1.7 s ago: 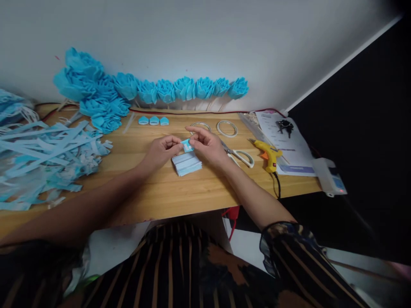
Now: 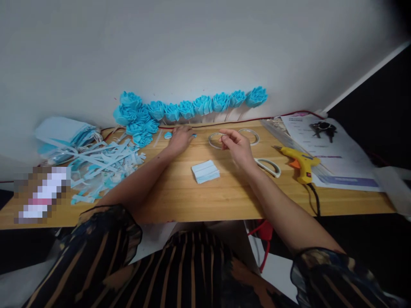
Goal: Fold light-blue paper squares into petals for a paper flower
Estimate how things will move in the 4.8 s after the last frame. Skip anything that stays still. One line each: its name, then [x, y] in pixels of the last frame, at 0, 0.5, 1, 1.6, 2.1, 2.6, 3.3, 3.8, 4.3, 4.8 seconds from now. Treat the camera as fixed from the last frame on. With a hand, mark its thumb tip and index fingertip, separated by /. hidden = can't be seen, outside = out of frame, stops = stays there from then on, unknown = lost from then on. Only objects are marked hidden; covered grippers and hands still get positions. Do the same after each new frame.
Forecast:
thin white tape roll: [218, 140] [218, 140] [218, 140] [218, 140] [218, 140] [218, 140] [219, 141] [245, 128] [247, 136] [246, 136]
left hand: [193, 137]/[196, 134] [179, 134]/[183, 128] [158, 139]/[166, 134] [166, 139]/[174, 134] [190, 151]/[198, 145] [192, 155]/[200, 150] [193, 156]/[199, 153] stops
right hand: [221, 136]/[219, 132] [223, 135]/[222, 131] [223, 135]/[221, 131] [226, 140]/[219, 135] [216, 150]/[215, 152] [248, 134]/[245, 133] [236, 143]/[228, 141] [248, 134]/[247, 134] [252, 140]/[251, 141] [246, 143]/[248, 141]

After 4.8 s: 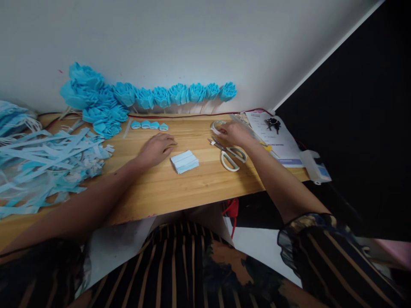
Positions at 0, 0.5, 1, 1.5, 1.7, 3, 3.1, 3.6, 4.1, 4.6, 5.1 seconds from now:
light-blue paper square: hidden hidden hidden [188, 161] [188, 161] [184, 157] [183, 156] [179, 141] [173, 134] [175, 138] [176, 138]
left hand: [171, 147]/[177, 146] [171, 147]/[177, 145] [175, 145]/[176, 147] [183, 166]/[187, 163] [183, 170]/[188, 166] [181, 148]/[181, 150] [182, 148]/[182, 148] [181, 146]/[177, 148] [175, 136]/[173, 138] [178, 139]/[177, 145] [181, 142]/[177, 147]
right hand: [220, 134]/[221, 132] [222, 135]/[223, 135] [197, 149]/[194, 149] [194, 158]/[191, 158] [193, 152]/[189, 152] [185, 151]/[194, 157] [184, 150]/[192, 157] [182, 144]/[180, 137] [185, 142]/[183, 124] [184, 143]/[182, 142] [185, 140]/[186, 141]

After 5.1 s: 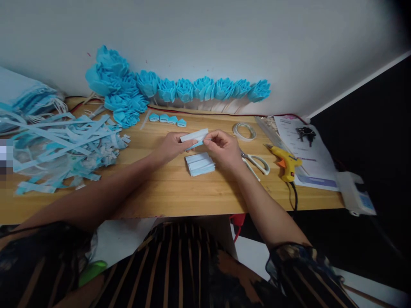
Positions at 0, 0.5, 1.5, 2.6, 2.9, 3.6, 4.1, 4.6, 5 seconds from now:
light-blue paper square: [195, 138] [195, 138] [201, 132] [197, 134] [195, 132] [196, 133] [196, 133] [197, 134] [200, 134]
left hand: [200, 142]/[194, 147] [199, 145]/[195, 147] [200, 140]/[194, 146] [196, 137]/[192, 145] [195, 135]/[192, 143] [197, 140]/[192, 148] [199, 141]/[194, 149] stops
right hand: [203, 141]/[204, 142] [203, 141]/[203, 131] [202, 143]/[200, 128] [203, 143]/[202, 124] [199, 150]/[192, 138] [200, 143]/[200, 143] [201, 139]/[203, 141] [201, 140]/[202, 127] [198, 142]/[197, 132]

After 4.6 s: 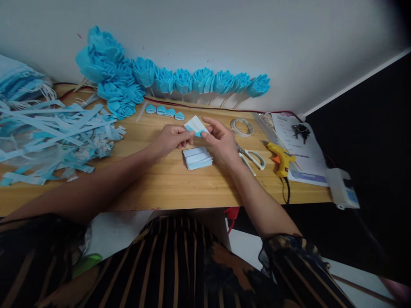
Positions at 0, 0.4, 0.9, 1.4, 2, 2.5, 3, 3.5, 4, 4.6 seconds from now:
light-blue paper square: [196, 127] [198, 127] [199, 131] [201, 134] [198, 138] [197, 127] [199, 125] [196, 124] stops
left hand: [196, 133]/[191, 143] [198, 131]/[192, 139] [196, 136]/[190, 141] [197, 134]/[193, 140] [195, 135]/[192, 140] [195, 126]/[191, 133] [196, 128]/[193, 133] [194, 126]/[193, 137] [195, 128]/[192, 139] [195, 132]/[191, 143]
right hand: [200, 133]/[201, 120] [197, 135]/[196, 125] [196, 136]/[196, 128] [198, 135]/[197, 130] [199, 134]/[201, 132] [208, 126]/[208, 124] [194, 136]/[200, 136] [203, 134]/[202, 133] stops

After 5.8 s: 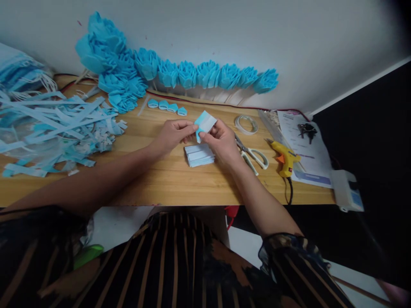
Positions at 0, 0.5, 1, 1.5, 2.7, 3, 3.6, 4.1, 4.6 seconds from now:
light-blue paper square: [204, 124] [202, 133] [201, 133] [199, 136] [199, 135] [199, 135] [198, 135] [205, 129] [203, 129]
left hand: [200, 126]/[196, 135] [202, 133]/[195, 141] [200, 133]/[195, 140] [198, 132]/[194, 139] [197, 128]/[194, 135] [197, 128]/[191, 138] [197, 128]/[191, 137] [199, 130]/[195, 137] [201, 134]/[195, 143]
right hand: [197, 132]/[200, 127] [203, 127]/[205, 127] [202, 129]/[202, 126] [204, 131]/[203, 129] [208, 125]/[200, 124] [200, 131]/[203, 140] [197, 133]/[201, 144] [203, 127]/[206, 137] [201, 127]/[207, 139]

